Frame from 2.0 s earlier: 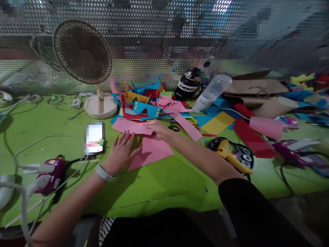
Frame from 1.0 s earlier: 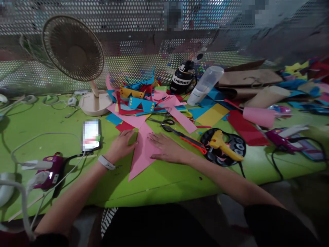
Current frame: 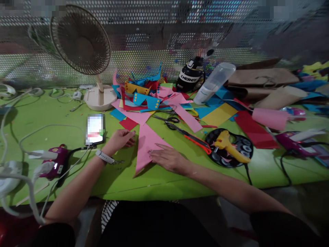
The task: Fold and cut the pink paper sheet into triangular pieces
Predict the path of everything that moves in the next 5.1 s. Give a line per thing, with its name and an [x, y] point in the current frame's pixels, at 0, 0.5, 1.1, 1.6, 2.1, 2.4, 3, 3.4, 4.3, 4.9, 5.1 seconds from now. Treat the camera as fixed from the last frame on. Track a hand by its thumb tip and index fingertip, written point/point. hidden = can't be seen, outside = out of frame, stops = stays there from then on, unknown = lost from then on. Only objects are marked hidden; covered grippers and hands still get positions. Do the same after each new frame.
pink triangular paper sheet: [146, 145] [141, 152] [143, 143] [146, 138] [148, 150] [148, 142] [147, 140] [156, 153] [157, 156] [156, 154] [155, 152]
left hand: [138, 132]/[135, 139] [141, 133]/[139, 136] [137, 131]/[137, 130] [150, 147]/[150, 138] [148, 146]/[149, 140] [148, 146]/[149, 143] [147, 141]/[152, 144] [151, 148]/[151, 158] [154, 148]/[152, 159] [153, 147]/[150, 157] [152, 144]/[151, 150]
right hand: [155, 162]/[149, 160] [151, 160]/[139, 158] [154, 161]/[141, 160] [155, 151]/[151, 150] [156, 165]/[154, 167] [159, 157]/[151, 156] [155, 143]/[154, 142] [152, 136]/[150, 136] [153, 121]/[150, 124] [147, 131]/[147, 133] [147, 129]/[147, 132]

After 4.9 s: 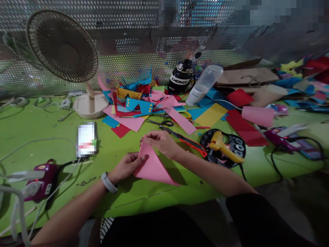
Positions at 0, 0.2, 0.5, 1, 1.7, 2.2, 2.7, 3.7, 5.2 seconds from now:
pink triangular paper sheet: [152, 167] [151, 165] [150, 165] [143, 153] [133, 147] [133, 146] [133, 148] [131, 147] [135, 151]
left hand: [149, 156]/[146, 167] [148, 154]/[148, 159] [146, 153]/[146, 161] [138, 145]/[133, 155] [127, 140]/[122, 149] [127, 141]/[126, 148] [129, 150]/[130, 142] [139, 165]/[135, 149] [144, 180]/[137, 147]
right hand: [141, 140]/[141, 142] [142, 139]/[142, 140] [141, 139]/[143, 140] [138, 147]/[143, 145] [138, 158]/[134, 145] [138, 175]/[133, 155] [139, 175]/[134, 157] [138, 175]/[135, 157] [151, 192]/[147, 159]

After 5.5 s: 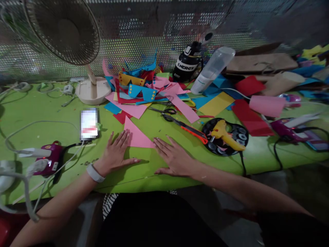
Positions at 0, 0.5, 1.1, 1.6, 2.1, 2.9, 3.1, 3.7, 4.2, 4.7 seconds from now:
pink triangular paper sheet: [136, 136] [135, 136] [136, 135] [134, 134] [137, 136] [143, 131] [143, 130] [138, 133] stops
left hand: [138, 161]/[133, 133] [144, 175]/[140, 142] [142, 173]/[140, 144] [134, 157]/[136, 143] [135, 158]/[137, 142] [134, 139]/[132, 133] [136, 143]/[138, 136] [135, 143]/[138, 144] [133, 151]/[136, 148] [130, 146]/[133, 141]
right hand: [155, 173]/[153, 144] [153, 169]/[154, 144] [148, 165]/[146, 147] [130, 148]/[141, 152] [151, 150]/[164, 152] [149, 132]/[150, 133] [157, 125]/[154, 126] [151, 147]/[138, 144] [148, 147]/[144, 147] [144, 143]/[147, 144]

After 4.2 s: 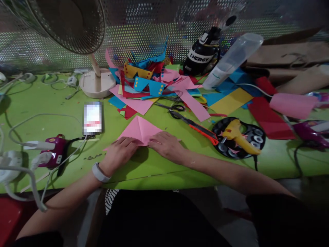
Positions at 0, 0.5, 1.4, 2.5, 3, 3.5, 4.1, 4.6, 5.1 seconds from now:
left hand: [136, 148]/[140, 144] [134, 142]/[137, 137] [151, 163]/[148, 136] [150, 162]/[144, 137] [144, 164]/[135, 137] [144, 167]/[133, 138] [131, 166]/[118, 140] [133, 147]/[136, 144] [135, 141]/[137, 139]
right hand: [152, 144]/[148, 144] [148, 140]/[151, 141] [151, 139]/[156, 141] [144, 165]/[145, 139] [145, 166]/[144, 138] [152, 165]/[150, 136] [167, 149]/[167, 130] [152, 143]/[147, 142] [150, 139]/[150, 140]

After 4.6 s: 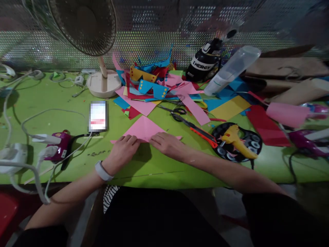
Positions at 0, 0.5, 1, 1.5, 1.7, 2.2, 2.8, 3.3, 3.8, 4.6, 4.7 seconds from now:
left hand: [136, 145]/[139, 143] [138, 140]/[140, 138] [137, 140]/[144, 135] [153, 156]/[147, 132] [153, 158]/[148, 132] [153, 158]/[149, 132] [152, 156]/[147, 132] [152, 160]/[146, 133] [135, 161]/[124, 135] [150, 159]/[137, 131] [140, 158]/[127, 132]
right hand: [155, 143]/[149, 142] [153, 139]/[152, 140] [149, 135]/[151, 136] [149, 135]/[153, 136] [149, 136]/[153, 136] [167, 127]/[172, 131] [146, 153]/[144, 135] [148, 157]/[147, 136] [166, 152]/[168, 131] stops

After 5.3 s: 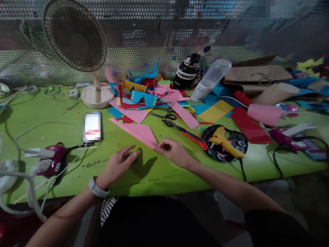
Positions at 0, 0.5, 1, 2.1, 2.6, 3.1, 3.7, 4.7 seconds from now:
pink triangular paper sheet: [140, 133] [145, 133] [145, 145] [134, 138] [133, 135] [133, 132] [133, 132] [131, 128]
black-handled scissors: [166, 117] [166, 117] [166, 117] [162, 116] [168, 110] [163, 110] stops
black-handled scissors: [174, 126] [174, 126] [174, 126] [174, 126] [174, 126] [172, 119] [164, 119] [161, 148]
left hand: [137, 154]/[138, 150] [140, 137]/[139, 130] [142, 142]/[141, 143] [130, 135]/[128, 137] [128, 134]/[128, 136] [127, 132]/[128, 132] [125, 131]/[126, 132] [123, 129]/[124, 129]
right hand: [153, 149]/[158, 151] [150, 149]/[151, 154] [151, 137]/[150, 136] [169, 118]/[169, 116] [172, 113]/[173, 109] [169, 108]/[168, 117] [162, 126]/[159, 126] [157, 155]/[162, 155]

